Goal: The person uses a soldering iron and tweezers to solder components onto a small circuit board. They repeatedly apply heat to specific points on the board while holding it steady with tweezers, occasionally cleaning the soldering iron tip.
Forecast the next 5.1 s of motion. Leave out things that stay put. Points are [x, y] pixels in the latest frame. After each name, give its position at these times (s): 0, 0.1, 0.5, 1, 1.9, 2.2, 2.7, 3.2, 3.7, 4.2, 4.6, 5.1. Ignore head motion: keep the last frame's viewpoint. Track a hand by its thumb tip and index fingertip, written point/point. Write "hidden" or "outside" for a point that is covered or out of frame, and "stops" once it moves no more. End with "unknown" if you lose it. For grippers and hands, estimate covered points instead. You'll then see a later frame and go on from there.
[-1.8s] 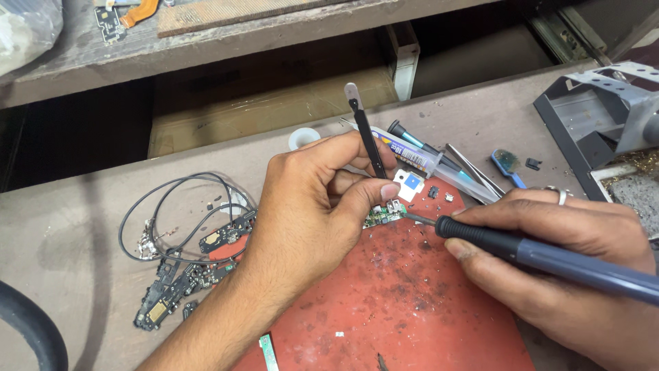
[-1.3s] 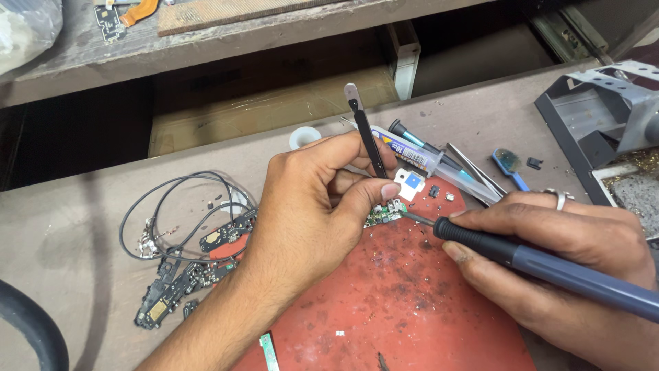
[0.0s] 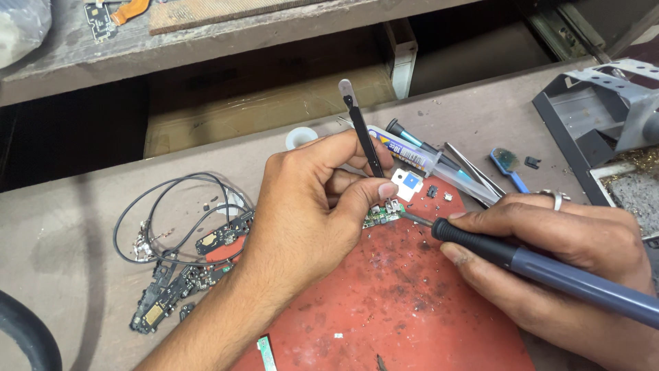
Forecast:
right hand: [462, 261]/[456, 226] [465, 262]/[455, 225] [458, 257]/[454, 224] [457, 248]/[454, 219] [455, 253]/[454, 223] [460, 253]/[456, 220] [458, 258]/[456, 225] stops

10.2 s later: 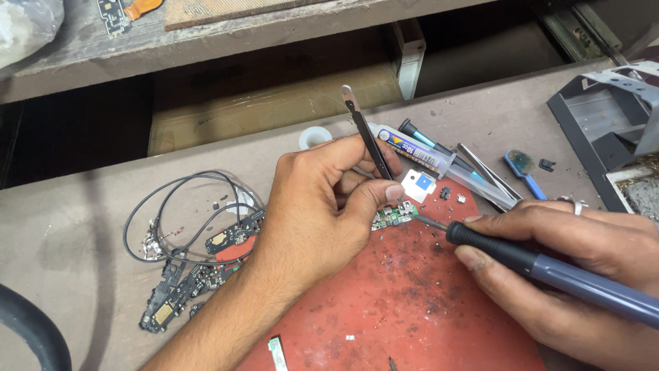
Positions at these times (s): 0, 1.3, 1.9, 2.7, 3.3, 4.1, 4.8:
black tweezers: [370, 142] [356, 141] stops
blue soldering iron with black grip: [544, 269] [518, 264] [513, 270] [511, 271] [499, 285] [505, 270] [504, 278]
left hand: [389, 187]/[395, 176] [380, 185]/[377, 174] stops
right hand: [471, 261]/[468, 229] [451, 261]/[448, 227] [449, 263]/[448, 229] [444, 257]/[447, 227] [441, 273]/[442, 234] [442, 261]/[442, 228] [437, 259]/[443, 228]

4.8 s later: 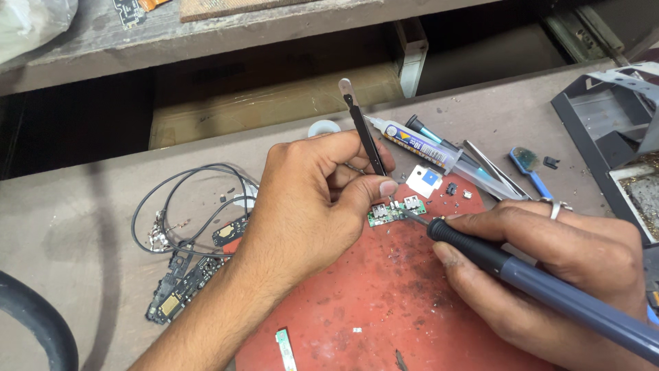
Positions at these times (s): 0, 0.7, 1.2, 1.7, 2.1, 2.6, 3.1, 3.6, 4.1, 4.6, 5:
blue soldering iron with black grip: [513, 272] [517, 259] [509, 263] [518, 258] [516, 259] [525, 256] [515, 261] [509, 262] [519, 252] [510, 262] [506, 260]

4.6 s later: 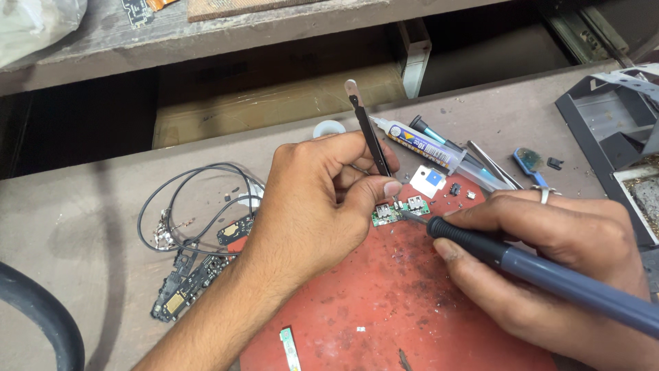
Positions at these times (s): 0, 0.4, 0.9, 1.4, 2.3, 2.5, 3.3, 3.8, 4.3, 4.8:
blue soldering iron with black grip: [514, 262] [510, 260] [521, 255] [516, 263] [510, 266] [520, 262] [508, 263] [527, 251] [518, 253] [517, 255]

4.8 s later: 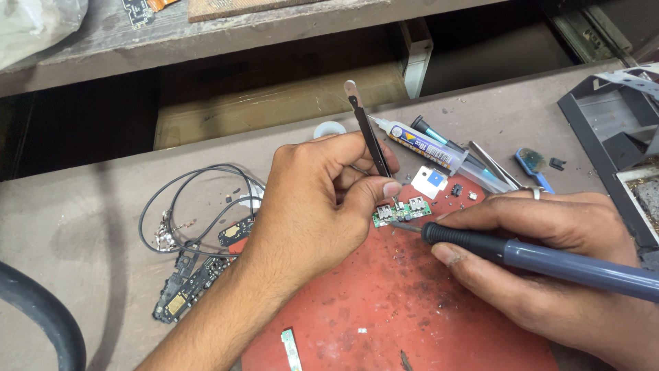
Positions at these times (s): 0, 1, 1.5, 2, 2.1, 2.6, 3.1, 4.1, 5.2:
black tweezers: [370, 137] [368, 138] [369, 138] [370, 138] [369, 138] [370, 137] [367, 139] [357, 143] [351, 143]
blue soldering iron with black grip: [517, 255] [515, 256] [514, 258] [515, 257] [513, 259] [515, 263] [513, 265] [510, 266] [518, 228]
left hand: [389, 182]/[389, 171] [387, 183]/[387, 173] [389, 181]/[387, 174] [388, 183]/[386, 174] [389, 182]/[384, 173] [388, 183]/[386, 174] [386, 184]/[386, 173] [375, 185]/[373, 177] [372, 184]/[368, 180]
right hand: [449, 258]/[437, 224] [447, 259]/[436, 224] [444, 257]/[437, 224] [449, 260]/[439, 224] [447, 259]/[439, 220] [448, 260]/[441, 223] [449, 263]/[442, 226] [447, 260]/[440, 226] [450, 238]/[440, 208]

